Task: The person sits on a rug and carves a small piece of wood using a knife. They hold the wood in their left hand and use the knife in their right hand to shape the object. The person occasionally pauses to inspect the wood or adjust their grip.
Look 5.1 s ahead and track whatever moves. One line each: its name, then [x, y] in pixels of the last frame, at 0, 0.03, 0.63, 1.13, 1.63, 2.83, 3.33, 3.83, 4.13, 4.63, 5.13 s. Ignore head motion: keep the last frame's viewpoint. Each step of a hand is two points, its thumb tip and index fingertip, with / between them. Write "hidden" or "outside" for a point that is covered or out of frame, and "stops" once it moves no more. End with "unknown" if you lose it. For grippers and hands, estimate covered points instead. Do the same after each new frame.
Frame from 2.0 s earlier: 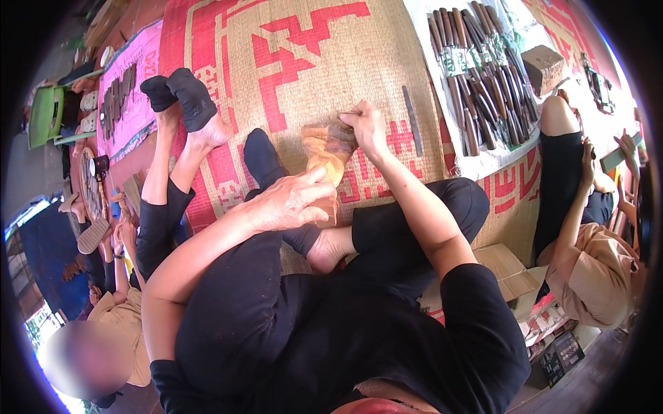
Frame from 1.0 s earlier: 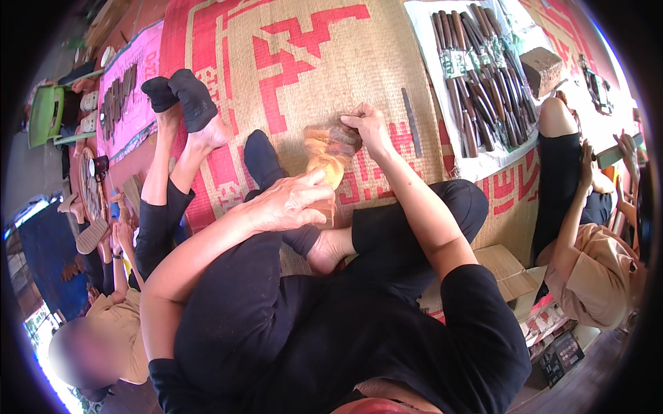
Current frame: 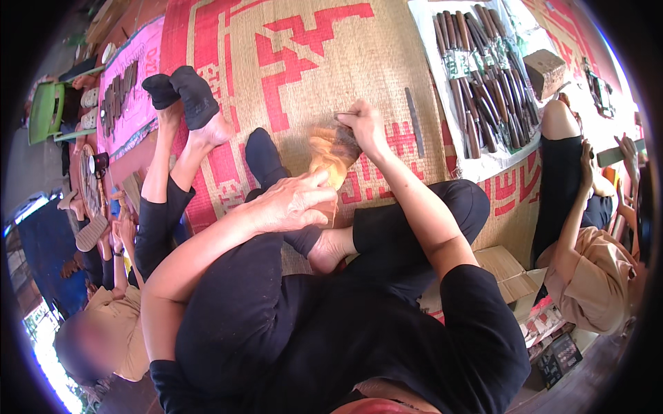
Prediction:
small carved wooden figure: [330, 167] [330, 167] [328, 165] [330, 165] [317, 142] [331, 130] [320, 166] [326, 165] [322, 161] [332, 180] [337, 186]
small metal carving blade: [337, 119] [340, 120] [344, 117] [349, 115] [407, 111] [407, 141] [411, 157] [390, 154] [390, 150] [379, 147] [368, 151]
left hand: [326, 220]/[330, 199] [326, 220]/[330, 200] [323, 220]/[328, 197] [323, 218]/[328, 195] [317, 140]/[318, 115] [343, 140]/[321, 96] [318, 200]/[317, 172] [332, 182]/[322, 164] [325, 167]/[289, 131] [329, 191]/[307, 172] [336, 195]/[316, 182]
right hand: [337, 120]/[345, 120] [340, 117]/[347, 117] [346, 114]/[352, 114] [351, 111]/[359, 114] [410, 108]/[417, 114] [412, 138]/[419, 143] [412, 155]/[416, 158] [393, 149]/[401, 154] [392, 146]/[396, 150] [382, 145]/[390, 151] [371, 152]/[379, 156]

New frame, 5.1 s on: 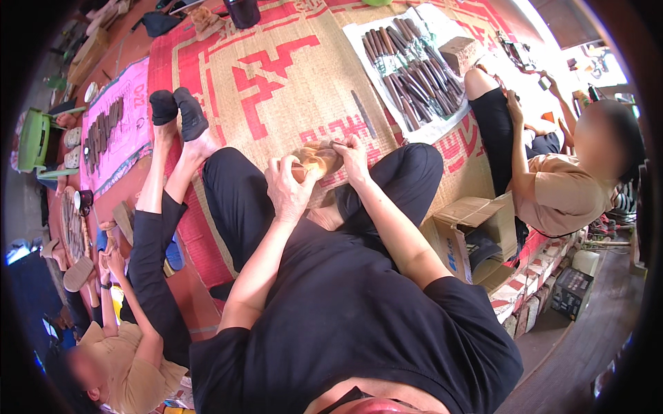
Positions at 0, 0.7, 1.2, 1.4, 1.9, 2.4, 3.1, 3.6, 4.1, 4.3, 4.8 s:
small carved wooden figure: [315, 162] [320, 162] [323, 166] [322, 166] [324, 168] [327, 170] stops
left hand: [316, 171]/[298, 162] [322, 174]/[306, 163] [321, 182]/[306, 168] [323, 182]/[308, 169] [327, 182]/[313, 168] [329, 185]/[318, 171] [330, 187]/[320, 171] [330, 180]/[318, 165] [335, 184]/[324, 167] [335, 191]/[325, 174] [335, 184]/[324, 168]

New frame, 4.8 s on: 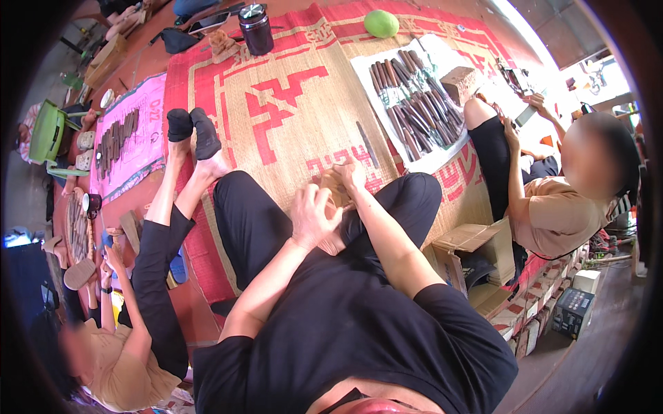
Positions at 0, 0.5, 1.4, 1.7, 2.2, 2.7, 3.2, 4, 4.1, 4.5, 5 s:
small metal carving blade: [333, 168] [333, 166] [332, 169] [328, 172] [327, 172] [328, 172] [338, 166] [337, 177] [336, 175] [350, 172] [340, 171]
left hand: [338, 211]/[328, 195] [342, 215]/[333, 199] [346, 223]/[343, 205] [343, 223]/[337, 206] [342, 223]/[337, 206] [341, 221]/[333, 205] [345, 225]/[340, 209] [341, 217]/[334, 202] [341, 214]/[333, 198] [339, 216]/[333, 200] [334, 218]/[328, 203]

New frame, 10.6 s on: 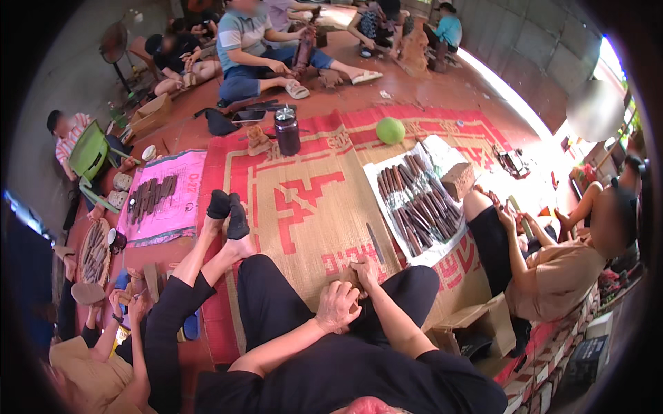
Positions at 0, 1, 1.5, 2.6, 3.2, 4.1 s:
left hand: [359, 310]/[356, 295] [351, 299]/[347, 285] [350, 295]/[346, 282] [348, 296]/[344, 282] [348, 296]/[344, 282] [346, 300]/[338, 274]

